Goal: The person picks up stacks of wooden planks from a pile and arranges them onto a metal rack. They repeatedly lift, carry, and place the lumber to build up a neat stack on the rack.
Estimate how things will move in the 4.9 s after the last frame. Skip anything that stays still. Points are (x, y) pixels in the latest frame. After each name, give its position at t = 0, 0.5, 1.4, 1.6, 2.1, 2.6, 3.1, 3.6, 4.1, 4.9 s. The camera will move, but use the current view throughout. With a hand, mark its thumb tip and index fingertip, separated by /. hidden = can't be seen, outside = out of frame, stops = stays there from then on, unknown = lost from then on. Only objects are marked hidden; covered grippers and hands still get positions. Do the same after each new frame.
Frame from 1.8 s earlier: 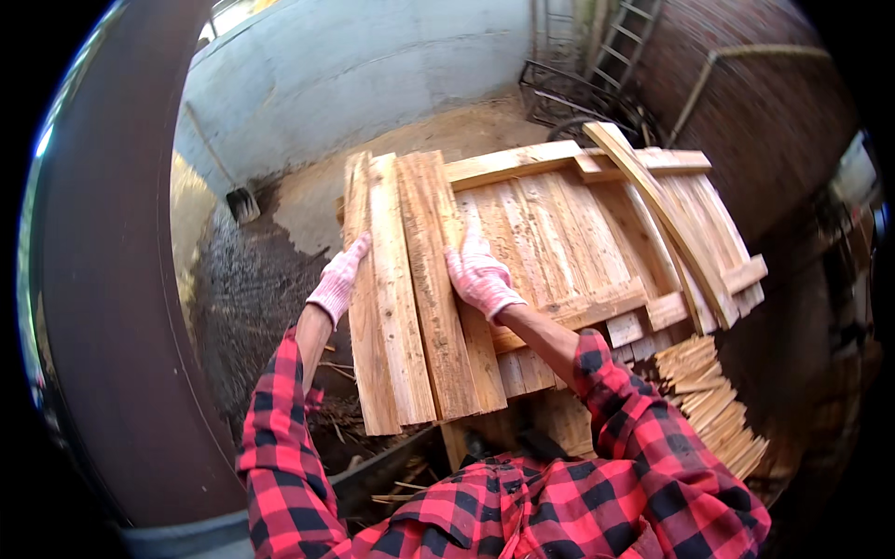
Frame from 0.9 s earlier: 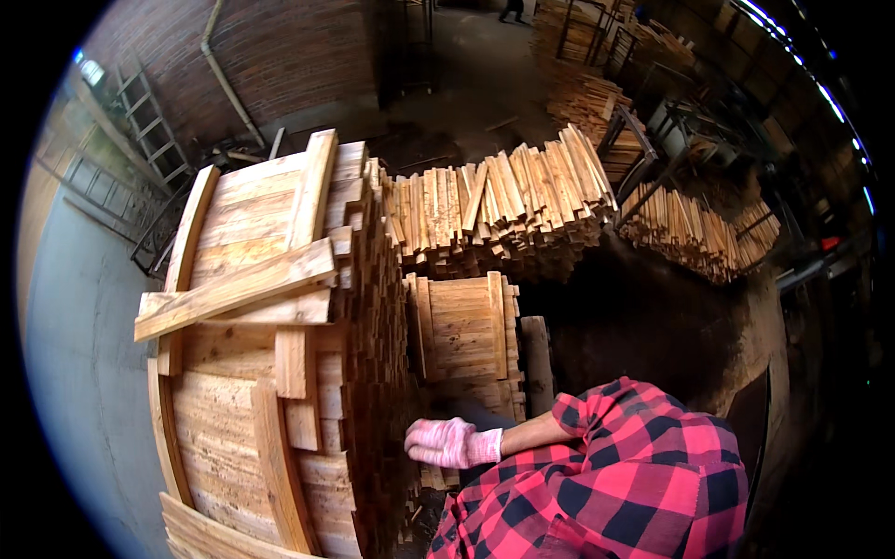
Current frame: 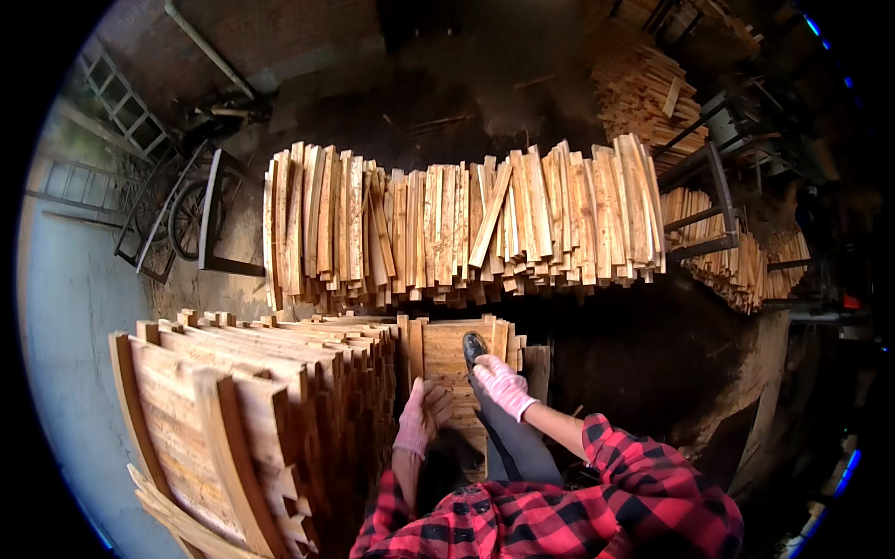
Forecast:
bundle of wooden planks: (447, 224) (447, 224) (469, 212) (465, 210) (463, 280) (430, 239) hidden hidden hidden outside
left hand: (416, 379)/(428, 393) (428, 288)/(437, 301) (474, 253)/(473, 261) (459, 216)/(467, 225) (462, 303)/(465, 308) (436, 270)/(423, 264) (77, 459)/(61, 392) (104, 498)/(83, 475) unknown
right hand: (475, 370)/(476, 365) (480, 303)/(490, 296) (501, 231)/(494, 238) (481, 234)/(479, 236) (473, 295)/(470, 301) (462, 279)/(457, 275) (88, 433)/(77, 330) (119, 481)/(82, 438) unknown

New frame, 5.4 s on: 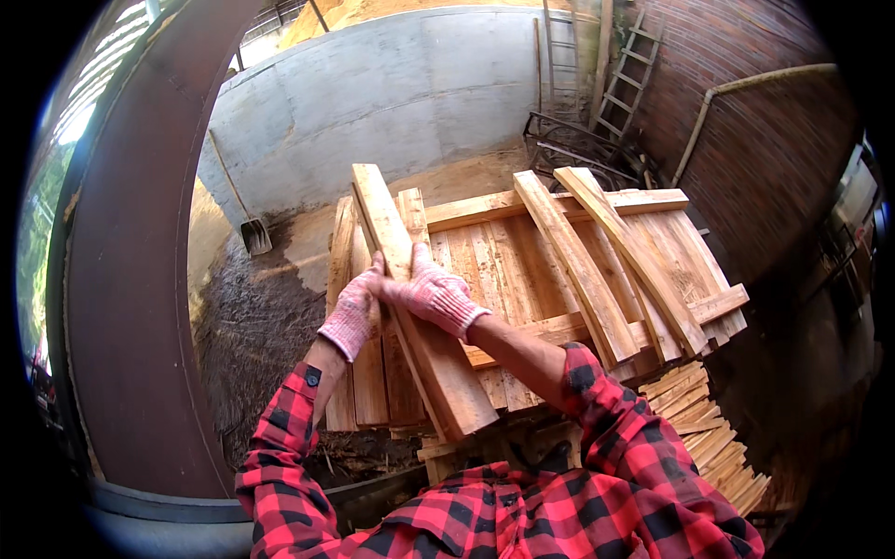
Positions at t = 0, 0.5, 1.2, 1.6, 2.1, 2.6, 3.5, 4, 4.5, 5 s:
bundle of wooden planks: (417, 300) (419, 300) (438, 303) (438, 303) (438, 303) (438, 303) (438, 303) hidden hidden hidden
long wooden plank: (636, 259) (636, 259) (636, 259) (636, 259) (636, 259) (636, 259) (629, 262) (679, 240) (693, 256) (693, 256)
pale wooden plank: (576, 266) (576, 266) (582, 267) (526, 281) (567, 269) (507, 293) (478, 289) hidden hidden hidden
left hand: (370, 256)/(392, 257) (391, 255)/(408, 259) (339, 289)/(347, 291) (334, 293)/(341, 298) (339, 291)/(346, 298) (333, 291)/(342, 297) (388, 265)/(388, 267) (617, 277)/(605, 257) (590, 345)/(583, 320) (560, 386)/(556, 361)
right hand: (377, 277)/(409, 252) (432, 277)/(469, 248) (576, 272)/(579, 235) (510, 271)/(506, 241) (474, 276)/(495, 256) (497, 267)/(514, 252) (617, 258)/(617, 240) (665, 223)/(666, 217) (672, 394)/(684, 383) (658, 500)/(658, 502)

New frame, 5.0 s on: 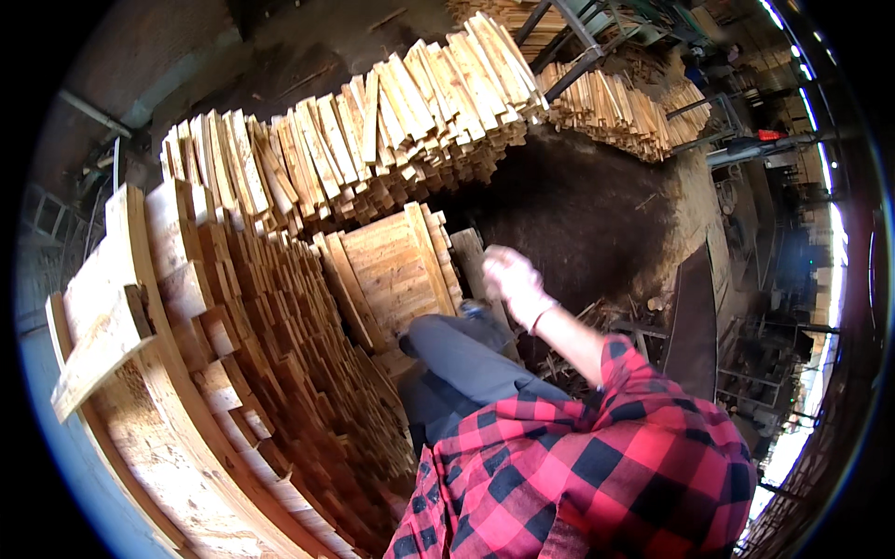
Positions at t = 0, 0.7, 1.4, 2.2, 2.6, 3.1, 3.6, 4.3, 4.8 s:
left hand: (330, 435)/(300, 436) (373, 385)/(344, 402) (328, 382)/(300, 386) (311, 396)/(291, 398) (316, 383)/(302, 382) (315, 390)/(301, 389) (332, 363)/(319, 367) (446, 172)/(428, 169) (498, 96)/(498, 103)
right hand: (486, 265)/(486, 253) (458, 238)/(458, 224) (511, 108)/(511, 89) (512, 133)/(499, 112) (510, 131)/(499, 109) (508, 118)/(510, 90) (510, 122)/(511, 91) (519, 80)/(539, 81) (502, 93)/(522, 91)

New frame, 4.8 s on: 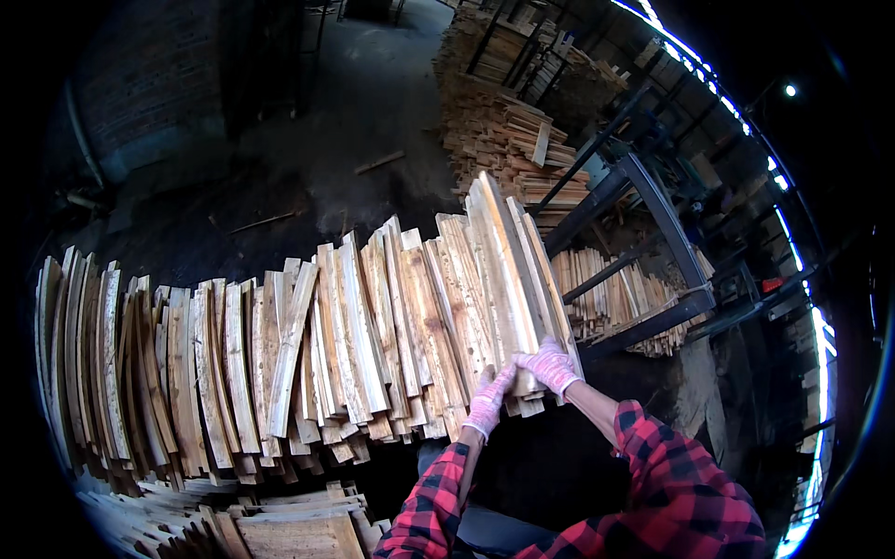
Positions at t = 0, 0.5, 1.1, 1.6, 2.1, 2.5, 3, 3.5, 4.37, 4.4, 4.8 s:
bundle of narrow wooden planks: (515, 279) (470, 326) (371, 380) (342, 400) (381, 457) outside outside outside outside stops
left hand: (506, 365)/(502, 365) (434, 404)/(430, 390) (356, 470)/(366, 459) (338, 477)/(347, 460) outside/(396, 539) outside outside outside outside outside outside
right hand: (514, 356)/(545, 344) (455, 402)/(457, 393) (382, 415)/(393, 399) (367, 421)/(372, 411) (414, 488)/(398, 482) outside outside outside outside stops

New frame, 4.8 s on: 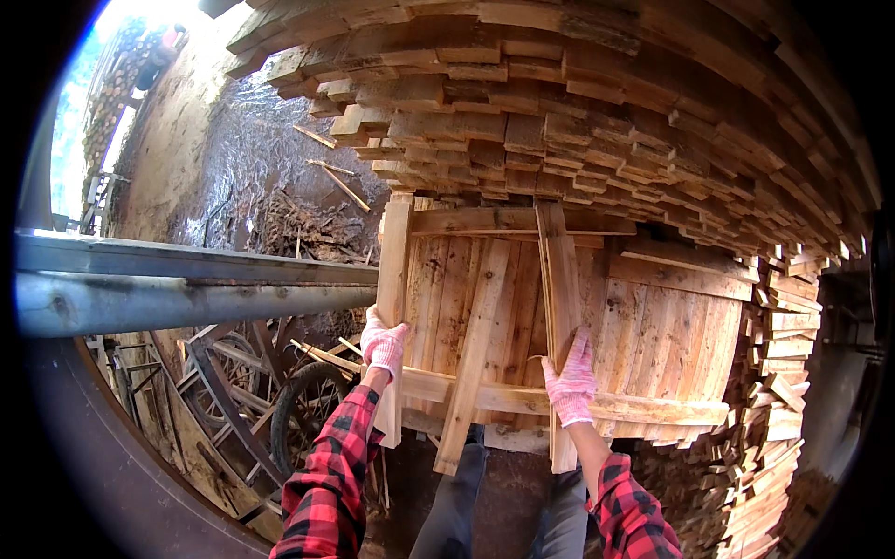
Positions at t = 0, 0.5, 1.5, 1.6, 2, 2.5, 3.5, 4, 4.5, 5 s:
bundle of narrow wooden planks: (562, 333) (561, 340) (548, 322) (554, 332) (455, 323) (432, 332) (415, 342) (434, 332) (454, 341) (518, 346)
left hand: (404, 327)/(379, 311) (404, 305)/(383, 288) (399, 290)/(387, 272) (408, 291)/(395, 275) (402, 294)/(389, 278) (392, 292)/(381, 278) (349, 334)/(340, 333) (424, 433)/(441, 425) (497, 455)/(479, 443) (485, 476)/(483, 454)
right hand: (546, 361)/(587, 328) (546, 363)/(584, 330) (418, 309)/(441, 267) (540, 313)/(562, 279) (460, 312)/(484, 282) (441, 326)/(468, 310) (440, 327)/(465, 311) (441, 347)/(471, 332) (462, 352)/(475, 338) (509, 367)/(548, 339)

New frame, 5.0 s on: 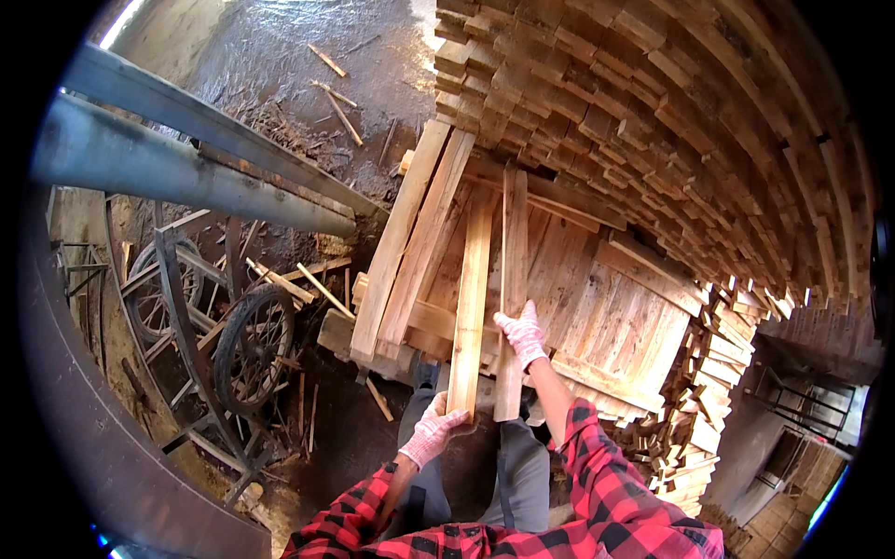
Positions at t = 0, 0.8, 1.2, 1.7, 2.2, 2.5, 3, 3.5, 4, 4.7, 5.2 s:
bundle of narrow wooden planks: (512, 293) (500, 322) (500, 342) (504, 333) (491, 316) (416, 294) (485, 346) hidden hidden hidden hidden
narrow wooden plank: (471, 307) (434, 307) (434, 279) (434, 279) (434, 279) (434, 279) hidden hidden hidden hidden hidden
left hand: (465, 411)/(459, 392) (430, 371)/(421, 365) (376, 344)/(359, 329) (371, 351)/(347, 330) (364, 352)/(357, 338) (457, 417)/(411, 388) (479, 363)/(463, 337) unknown
right hand: (494, 314)/(528, 297) (498, 342)/(520, 320) (497, 359)/(521, 337) (502, 351)/(528, 335) (480, 348)/(510, 321) (415, 328)/(423, 309) (495, 439)/(495, 389) outside/(607, 459) unknown

